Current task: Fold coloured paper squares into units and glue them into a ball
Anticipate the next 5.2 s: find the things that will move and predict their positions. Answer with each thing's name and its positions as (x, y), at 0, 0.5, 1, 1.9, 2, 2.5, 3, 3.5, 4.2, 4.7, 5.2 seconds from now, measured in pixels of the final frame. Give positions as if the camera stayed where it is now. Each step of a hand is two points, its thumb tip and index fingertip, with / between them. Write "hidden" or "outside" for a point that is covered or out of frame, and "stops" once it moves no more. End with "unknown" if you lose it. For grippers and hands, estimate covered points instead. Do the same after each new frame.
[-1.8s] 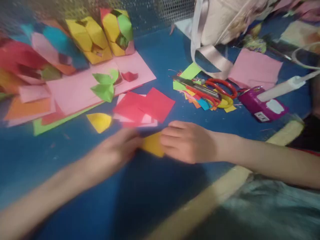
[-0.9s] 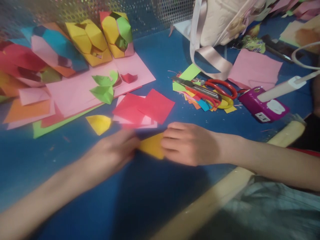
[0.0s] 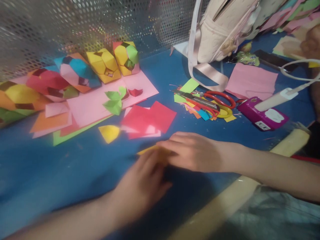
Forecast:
yellow folded paper square: (159, 153) (160, 153) (162, 151) (159, 146) (160, 146) (164, 155) (166, 154) (159, 149) (160, 148) (160, 156) (160, 148)
left hand: (169, 180)/(164, 170) (169, 180)/(162, 167) (149, 164)/(147, 163) (147, 144)/(145, 140) (146, 147)/(148, 140) (149, 153)/(156, 144) (150, 158)/(160, 150) (147, 151)/(149, 138) (145, 147)/(149, 142) (148, 151)/(157, 146) (148, 150)/(151, 141)
right hand: (169, 158)/(172, 160) (167, 157)/(171, 159) (180, 140)/(183, 147) (170, 142)/(154, 123) (168, 144)/(153, 125) (170, 144)/(150, 132) (174, 138)/(156, 135) (166, 138)/(155, 120) (168, 142)/(151, 127) (166, 145)/(151, 143) (166, 136)/(155, 120)

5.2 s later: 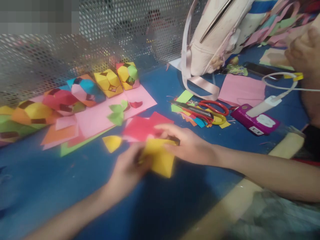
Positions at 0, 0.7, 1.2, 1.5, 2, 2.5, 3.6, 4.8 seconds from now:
yellow folded paper square: (159, 156) (154, 153) (150, 150) (150, 150) (155, 157) (157, 162) (153, 165) (155, 161)
left hand: (149, 158)/(151, 150) (149, 150)/(146, 145) (146, 150)/(143, 139) (145, 150)/(142, 138) (144, 150)/(149, 146) (150, 157)/(157, 151) (149, 154)/(150, 148) (151, 154)/(153, 153)
right hand: (165, 144)/(154, 130) (160, 145)/(154, 130) (158, 146)/(154, 128) (158, 144)/(155, 128) (159, 145)/(155, 133) (159, 150)/(156, 153) (161, 154)/(158, 156) (159, 152)/(159, 154)

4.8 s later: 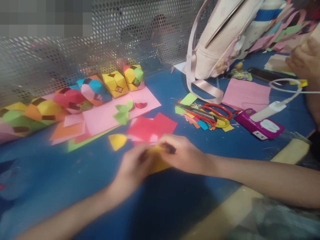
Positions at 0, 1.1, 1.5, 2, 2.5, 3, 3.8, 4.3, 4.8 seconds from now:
left hand: (154, 153)/(157, 153) (153, 156)/(157, 153) (151, 154)/(157, 153) (156, 157)/(157, 153) (154, 154)/(154, 153) (149, 152)/(154, 146) (152, 151)/(157, 148) stops
right hand: (162, 152)/(163, 154) (164, 153)/(158, 159) (166, 153)/(158, 158) (164, 158)/(159, 160) (160, 153)/(158, 155) (160, 145)/(160, 150) (161, 146)/(164, 152) (161, 148)/(157, 151) (161, 149)/(160, 153)

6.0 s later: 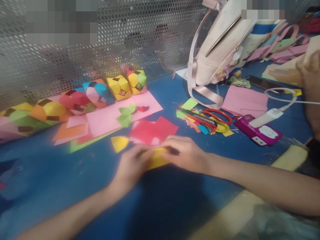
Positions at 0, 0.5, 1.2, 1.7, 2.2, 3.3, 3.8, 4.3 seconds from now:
yellow folded paper square: (158, 159) (156, 163) (157, 167) (160, 165) (158, 162) (160, 159) (160, 163) (160, 162)
left hand: (154, 152)/(154, 153) (155, 152)/(158, 152) (156, 156)/(160, 157) (156, 160)/(161, 156) (153, 154)/(154, 156) (152, 155)/(148, 158) (154, 156)/(151, 158) (155, 156)/(152, 158)
right hand: (162, 152)/(161, 153) (162, 149)/(160, 153) (161, 151)/(160, 154) (163, 151)/(161, 157) (161, 154)/(160, 149) (163, 152)/(162, 151) (166, 156)/(160, 160) (161, 144)/(162, 153)

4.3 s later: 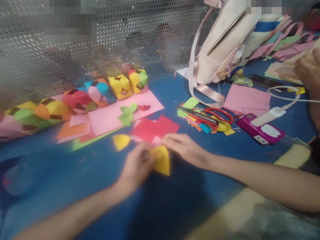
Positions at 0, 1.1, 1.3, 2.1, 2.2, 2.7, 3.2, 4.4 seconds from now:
yellow folded paper square: (161, 160) (165, 164) (165, 165) (163, 166) (164, 168) (165, 174) (161, 159) (156, 153)
left hand: (156, 154)/(153, 156) (158, 158)/(156, 156) (158, 158)/(156, 156) (157, 158)/(157, 156) (158, 159)/(159, 157) (161, 163)/(164, 166) (155, 154)/(154, 155) (156, 153)/(149, 151)
right hand: (162, 142)/(163, 151) (162, 151)/(164, 157) (163, 154)/(164, 159) (161, 156)/(161, 154) (161, 156)/(160, 157) (162, 158)/(164, 163) (162, 151)/(164, 156) (161, 157)/(162, 152)

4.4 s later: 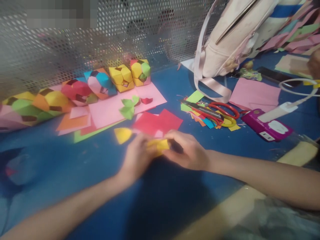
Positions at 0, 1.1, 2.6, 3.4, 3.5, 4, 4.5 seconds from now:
left hand: (158, 147)/(152, 145) (159, 146)/(159, 147) (160, 144)/(162, 143) (158, 142)/(160, 144) (157, 142)/(161, 143) (159, 143)/(163, 144) (157, 143)/(164, 144)
right hand: (164, 151)/(165, 146) (168, 148)/(166, 150) (164, 142)/(166, 145) (166, 139)/(168, 144) (166, 140)/(169, 145) stops

